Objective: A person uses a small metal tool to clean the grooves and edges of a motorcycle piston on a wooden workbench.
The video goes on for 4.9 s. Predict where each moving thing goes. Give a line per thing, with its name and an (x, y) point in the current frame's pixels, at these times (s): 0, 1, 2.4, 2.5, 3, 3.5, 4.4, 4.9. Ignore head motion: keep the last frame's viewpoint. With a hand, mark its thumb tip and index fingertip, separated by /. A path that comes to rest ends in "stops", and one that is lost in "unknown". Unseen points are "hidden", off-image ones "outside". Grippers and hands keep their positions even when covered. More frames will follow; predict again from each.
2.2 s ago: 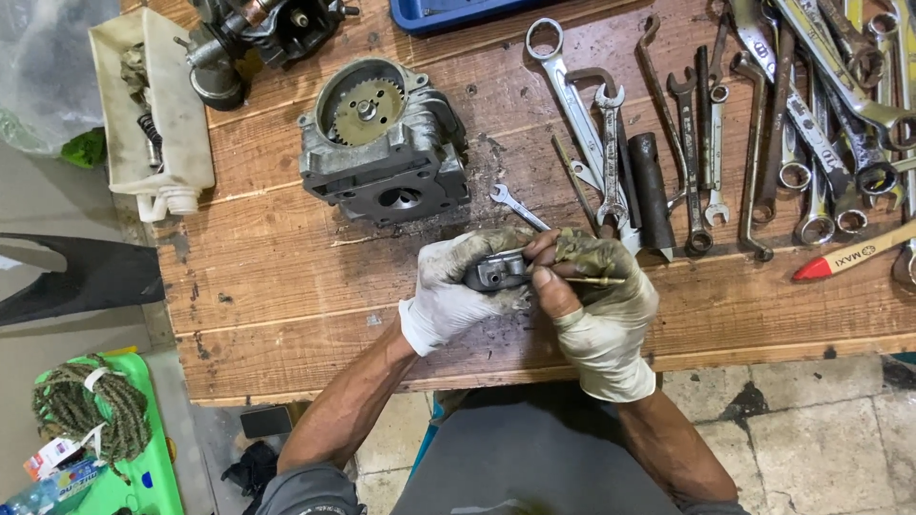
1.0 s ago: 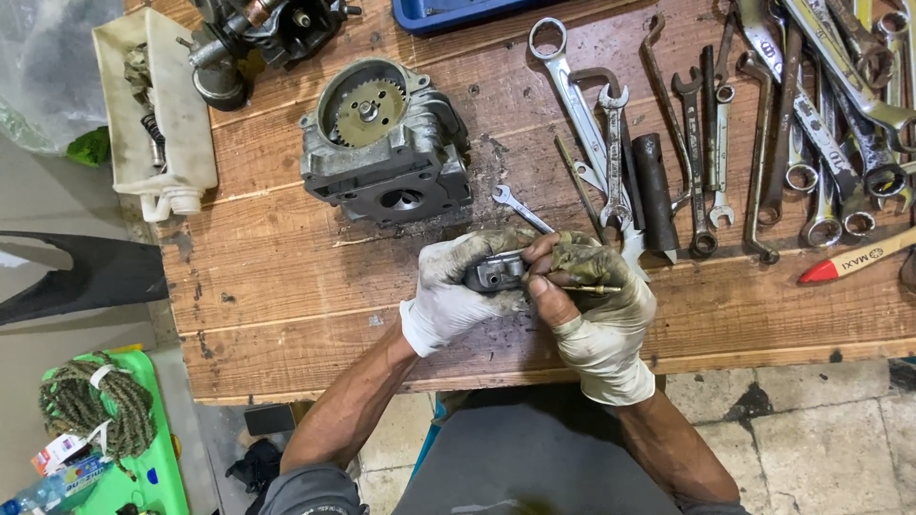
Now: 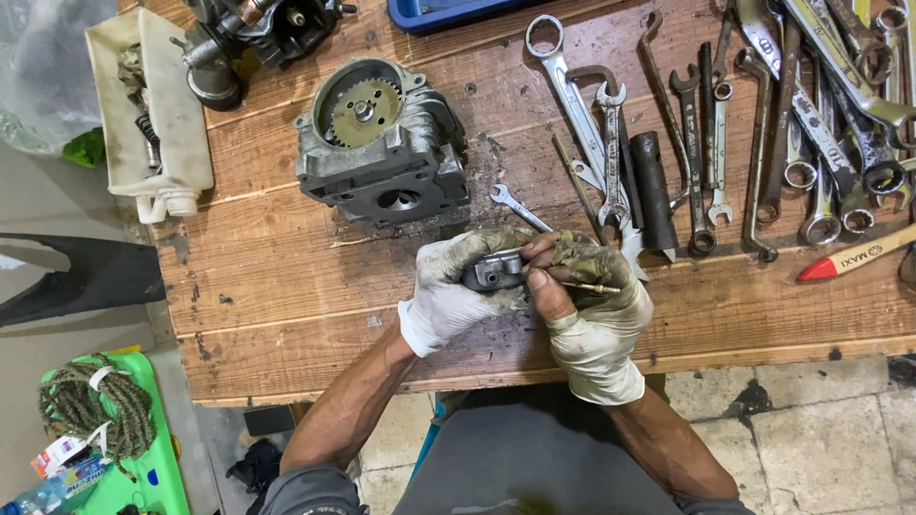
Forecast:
thin brass pick tool: (572, 283) (576, 292) (562, 313) (558, 316) (569, 302) (576, 303) (565, 313) (573, 304)
right hand: (530, 271)/(548, 274) (526, 276)/(549, 282) (524, 279)/(540, 293) (520, 282)/(530, 300) (523, 278)/(536, 289) (528, 273)/(541, 282) (521, 282)/(534, 298) (531, 277)/(538, 287)

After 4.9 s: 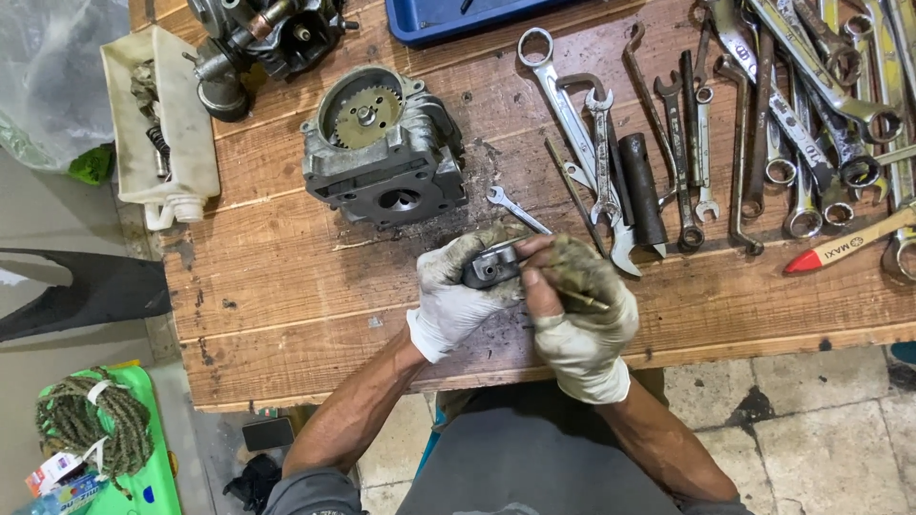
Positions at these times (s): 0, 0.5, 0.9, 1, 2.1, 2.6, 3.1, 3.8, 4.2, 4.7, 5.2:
small gray metal piston-like engine part: (492, 265) (494, 265) (493, 265) (492, 265) (492, 262) (489, 266) (488, 272) (517, 355) (487, 312) (483, 312) (486, 319)
thin brass pick tool: (565, 290) (570, 288) (566, 295) (564, 298) (559, 296) (556, 294) (559, 293) (631, 395) (562, 330) (544, 333) (545, 347)
left hand: (528, 285)/(503, 235) (528, 280)/(506, 233) (525, 282)/(496, 233) (524, 281)/(495, 232) (522, 274)/(497, 227) (525, 279)/(500, 232) (530, 289)/(510, 237) (553, 399)/(534, 313) (523, 331)/(495, 279) stops
right hand: (524, 265)/(532, 276) (527, 261)/(538, 269) (525, 271)/(530, 287) (607, 289)/(541, 255) (520, 266)/(532, 282) (511, 269)/(526, 277) (513, 281)/(521, 276) (584, 410)/(584, 395) (529, 324)/(537, 310) (502, 318)/(516, 318) (504, 329)/(519, 330)

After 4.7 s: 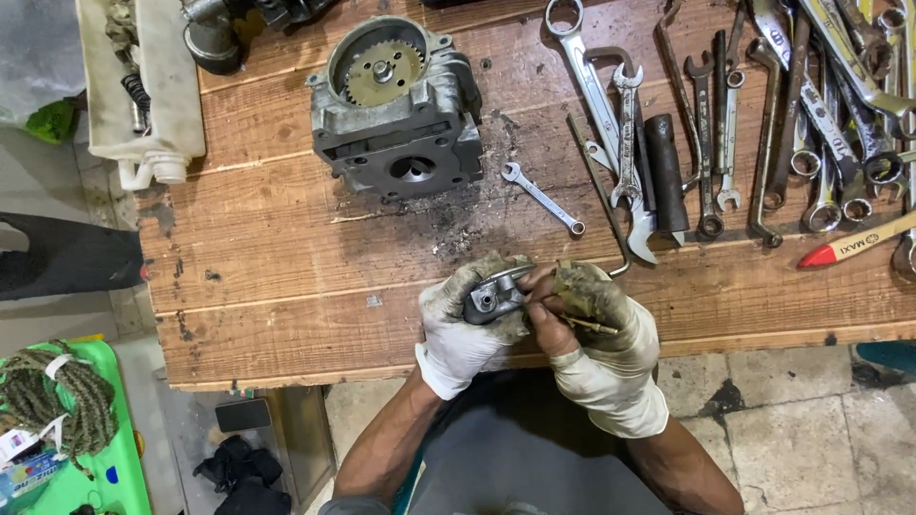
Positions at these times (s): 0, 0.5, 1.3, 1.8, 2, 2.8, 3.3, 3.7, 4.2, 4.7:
left hand: (528, 306)/(500, 258) (530, 311)/(502, 260) (529, 317)/(502, 261) (532, 320)/(510, 261) (532, 321)/(510, 261) (528, 326)/(503, 265) stops

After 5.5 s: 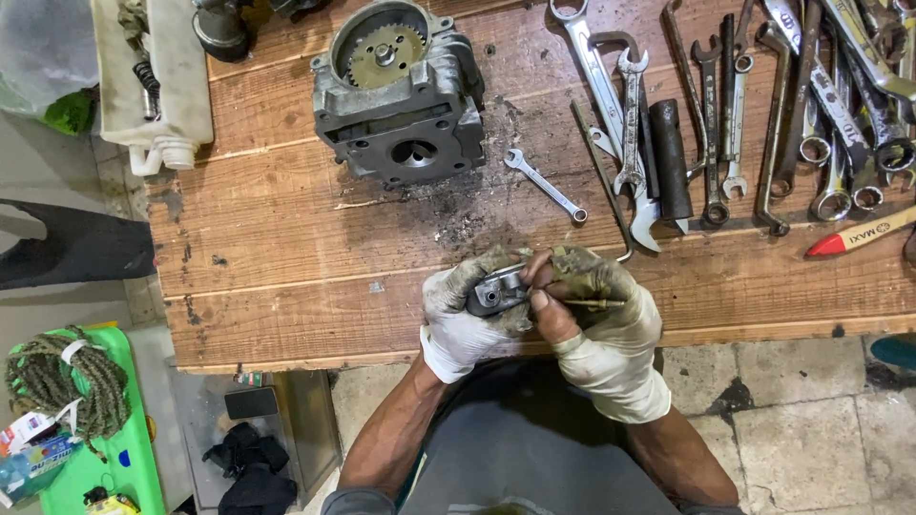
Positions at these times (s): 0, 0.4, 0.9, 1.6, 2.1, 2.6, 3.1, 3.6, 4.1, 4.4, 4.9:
small gray metal piston-like engine part: (498, 290) (497, 289) (495, 289) (495, 290) (497, 294) (512, 327) (523, 365) (504, 322) (507, 312) (513, 307) (516, 310)
thin brass pick tool: (577, 302) (577, 301) (575, 298) (568, 311) (569, 317) (626, 358) (634, 363) (580, 331) (587, 301) (591, 318) (598, 301)
left hand: (538, 315)/(508, 248) (538, 317)/(507, 249) (536, 321)/(506, 251) (540, 319)/(506, 247) (543, 320)/(510, 248) (555, 360)/(522, 290) (551, 400)/(524, 304) (540, 342)/(511, 274) (539, 332)/(511, 270) (544, 334)/(518, 270) (545, 339)/(516, 279)
right hand: (523, 288)/(541, 281) (527, 286)/(545, 287) (521, 289)/(540, 286) (520, 297)/(537, 299) (523, 294)/(539, 306) (588, 358)/(579, 367) (590, 359)/(684, 327) (553, 314)/(568, 309) (549, 298)/(568, 275) (559, 299)/(577, 297) (561, 301)/(576, 271)

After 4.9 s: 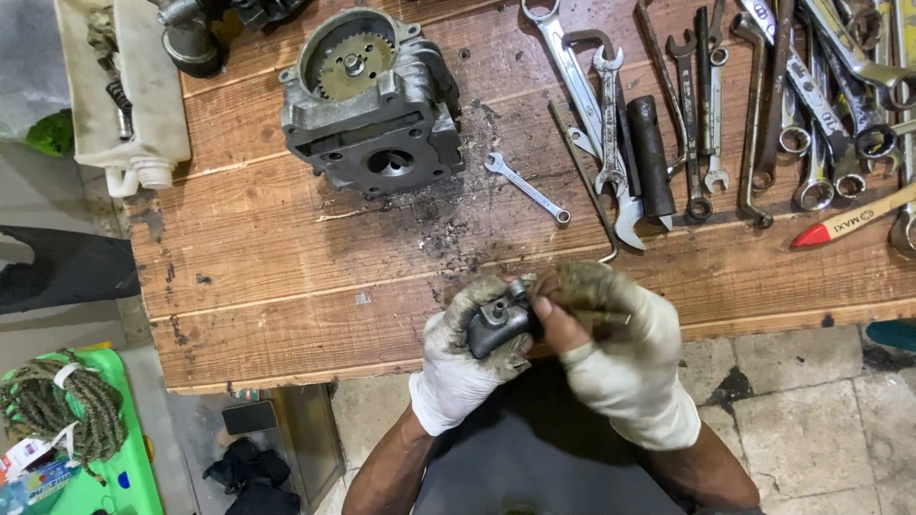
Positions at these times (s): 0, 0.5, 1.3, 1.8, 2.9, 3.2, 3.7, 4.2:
thin brass pick tool: (581, 308) (582, 320) (577, 325) (575, 325) (571, 331) (562, 337) (557, 347) (547, 351)
left hand: (532, 347)/(500, 287) (526, 338)/(500, 283) (515, 348)/(494, 289) (507, 349)/(487, 292) (516, 348)/(490, 301) stops
right hand: (545, 309)/(558, 278) (535, 310)/(546, 309) (528, 311)/(539, 310) (525, 309)/(536, 310) (535, 314)/(540, 304) (526, 322)/(529, 314) (525, 328)/(532, 337) (513, 326)/(513, 333)

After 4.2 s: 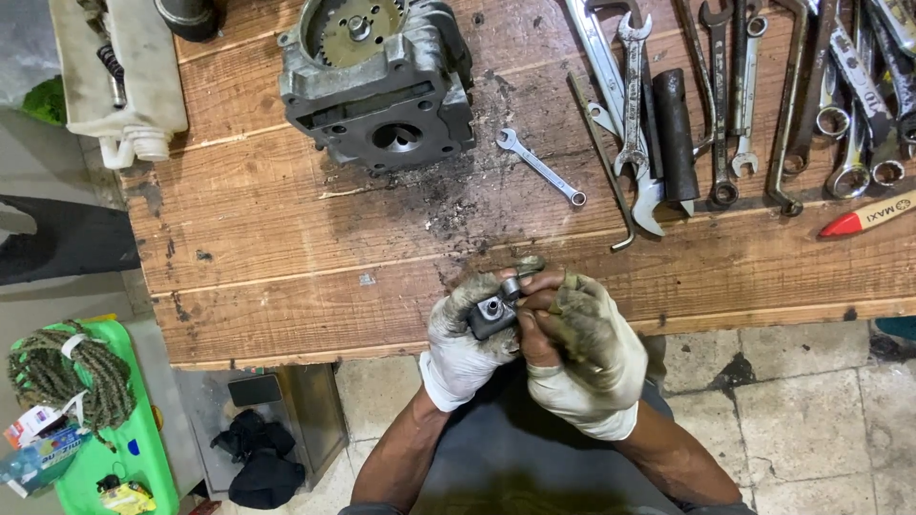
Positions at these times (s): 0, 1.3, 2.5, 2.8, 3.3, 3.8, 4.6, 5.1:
small gray metal piston-like engine part: (494, 309) (495, 306) (498, 310) (515, 324) (520, 448) (488, 357) (493, 321) (499, 320)
thin brass pick tool: (560, 340) (547, 342) (573, 345) (627, 372) (723, 475) (580, 358) (570, 379) (573, 360)
left hand: (524, 338)/(500, 287) (530, 335)/(499, 284) (532, 336)/(503, 286) (517, 344)/(510, 305) (509, 512)/(511, 387) (479, 384)/(488, 304) (521, 345)/(493, 282) (530, 337)/(498, 279)
right hand: (524, 313)/(523, 320) (526, 324)/(530, 317) (549, 343)/(549, 303) (575, 361)/(588, 336) (682, 473)/(691, 458) (537, 350)/(547, 341) (534, 351)/(552, 363) (552, 333)/(556, 341)

